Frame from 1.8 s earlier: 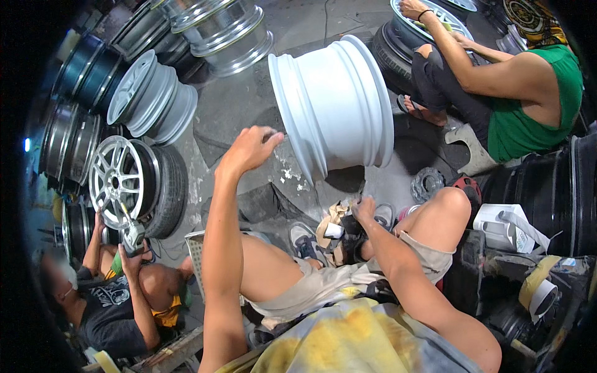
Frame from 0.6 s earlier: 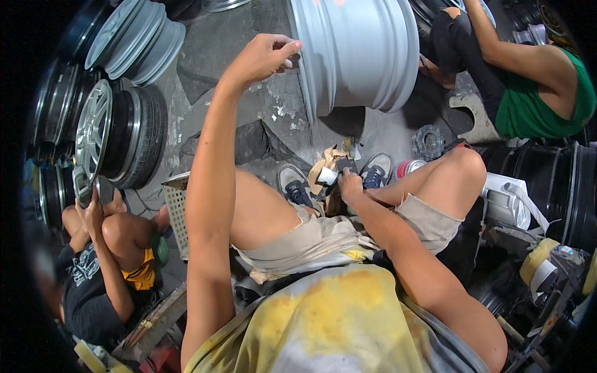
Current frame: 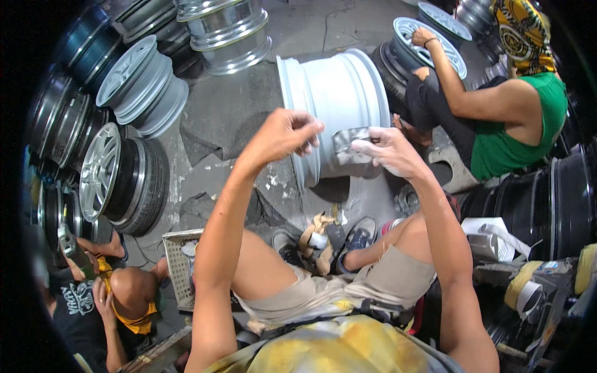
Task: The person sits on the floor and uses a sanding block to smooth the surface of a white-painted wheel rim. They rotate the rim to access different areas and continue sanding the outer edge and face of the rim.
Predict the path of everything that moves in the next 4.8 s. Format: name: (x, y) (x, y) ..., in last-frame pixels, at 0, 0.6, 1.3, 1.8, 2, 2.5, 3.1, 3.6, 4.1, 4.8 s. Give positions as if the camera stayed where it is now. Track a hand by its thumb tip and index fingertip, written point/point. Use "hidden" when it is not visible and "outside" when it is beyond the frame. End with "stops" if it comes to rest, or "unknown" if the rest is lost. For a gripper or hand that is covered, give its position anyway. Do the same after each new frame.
small gray sandpaper piece: (352, 146) (355, 151) (362, 147) (366, 144) (364, 150) (355, 145) (352, 147) (359, 150) (358, 151) (367, 147)
left hand: (322, 126)/(321, 133) (337, 141)/(339, 148) (336, 144)/(340, 150) (356, 154)/(354, 137) (358, 163)/(357, 157) (350, 151)/(351, 154) (348, 151)/(346, 154) (352, 154)/(352, 159) (347, 145)/(347, 145) (298, 128)/(294, 144)
right hand: (355, 145)/(356, 150) (359, 151)/(357, 153) (370, 146)/(368, 144) (368, 147)/(367, 144) (369, 150)/(365, 151) (373, 141)/(367, 140) (372, 144)/(369, 129) (373, 138)/(372, 142) (371, 146)/(364, 152) (364, 148)/(362, 133)

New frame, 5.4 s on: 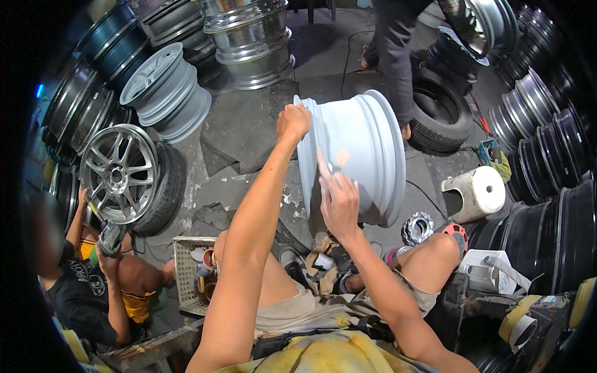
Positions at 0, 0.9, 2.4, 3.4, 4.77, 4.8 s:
small gray sandpaper piece: hidden hidden (324, 143) (350, 191) (338, 152) (336, 148)
right hand: (323, 180)/(324, 160) (329, 163)/(323, 144) (333, 161)/(320, 140) (359, 189)/(356, 190) (330, 152)/(338, 161) (331, 145)/(339, 154)

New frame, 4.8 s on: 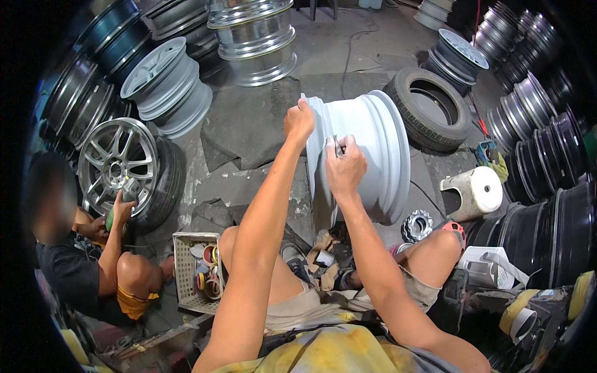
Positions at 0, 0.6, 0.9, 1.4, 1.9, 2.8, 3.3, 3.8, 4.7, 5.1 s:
small gray sandpaper piece: (338, 146) (339, 174) (338, 171) (337, 187) (344, 177) (316, 167) (320, 133) (315, 160) (314, 159) (317, 170)
right hand: (333, 144)/(341, 153) (331, 167)/(338, 177) (332, 163)/(340, 171) (329, 174)/(338, 185) (342, 178)/(341, 165) (320, 180)/(318, 165) (320, 158)/(321, 139) (318, 179)/(317, 162) (320, 181)/(317, 162) (324, 190)/(319, 171)

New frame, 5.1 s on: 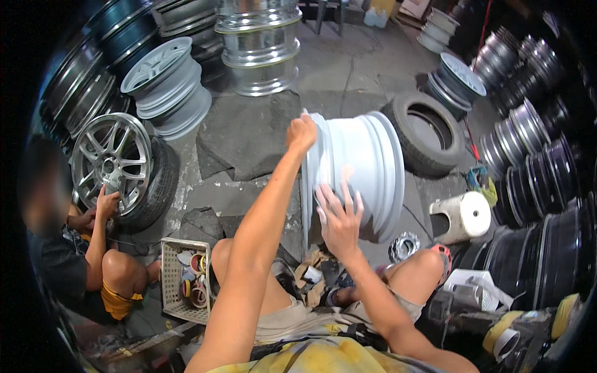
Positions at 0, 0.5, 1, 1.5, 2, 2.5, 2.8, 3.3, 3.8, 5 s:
small gray sandpaper piece: (318, 189) (317, 182) (319, 167) (318, 171) (317, 176) (320, 168) (319, 193) (330, 236) (352, 237) (335, 204)
left hand: (304, 111)/(303, 126) (304, 113)/(301, 126) (307, 112)/(303, 125) (306, 112)/(303, 125) (303, 112)/(300, 125) (304, 112)/(301, 125) (301, 110)/(299, 123) (308, 107)/(295, 117) (305, 224)/(286, 210) (309, 121)/(300, 128)
right hand: (322, 209)/(320, 191) (316, 197)/(317, 177) (320, 191)/(319, 169) (320, 194)/(319, 173) (320, 196)/(321, 177) (320, 188)/(321, 170) (323, 206)/(322, 189) (337, 241)/(332, 230) (351, 232)/(352, 238) (334, 207)/(337, 201)

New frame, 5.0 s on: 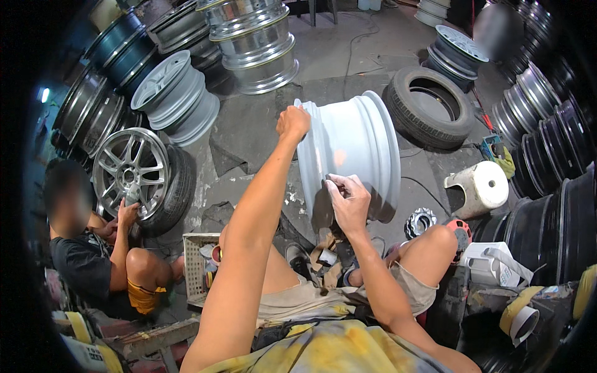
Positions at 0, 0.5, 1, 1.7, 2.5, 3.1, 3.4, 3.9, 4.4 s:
small gray sandpaper piece: (332, 181) (323, 174) (325, 150) (325, 181) (326, 173) (351, 202) (349, 202) (350, 202) (345, 194)
right hand: (331, 184)/(334, 177) (325, 174)/(326, 170) (327, 150)/(328, 148) (325, 181)/(327, 180) (325, 175)/(326, 170) (349, 202)/(350, 195) (351, 197)/(346, 196) (352, 195)/(349, 194) (356, 205)/(352, 200)

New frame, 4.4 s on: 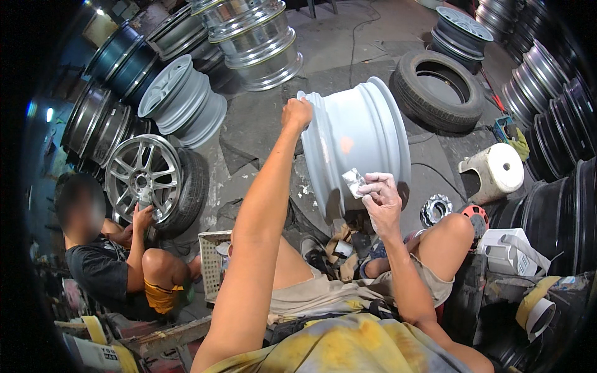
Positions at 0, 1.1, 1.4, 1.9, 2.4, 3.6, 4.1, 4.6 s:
small gray sandpaper piece: (354, 183) (338, 166) (338, 165) (330, 155) (329, 153) (344, 162) (332, 178) (338, 154)
right hand: (366, 194)/(362, 189) (327, 179)/(336, 166) (333, 175)/(335, 163) (331, 163)/(326, 150) (329, 163)/(325, 152) (334, 180)/(337, 168) (332, 181)/(340, 171) (336, 157)/(342, 160)

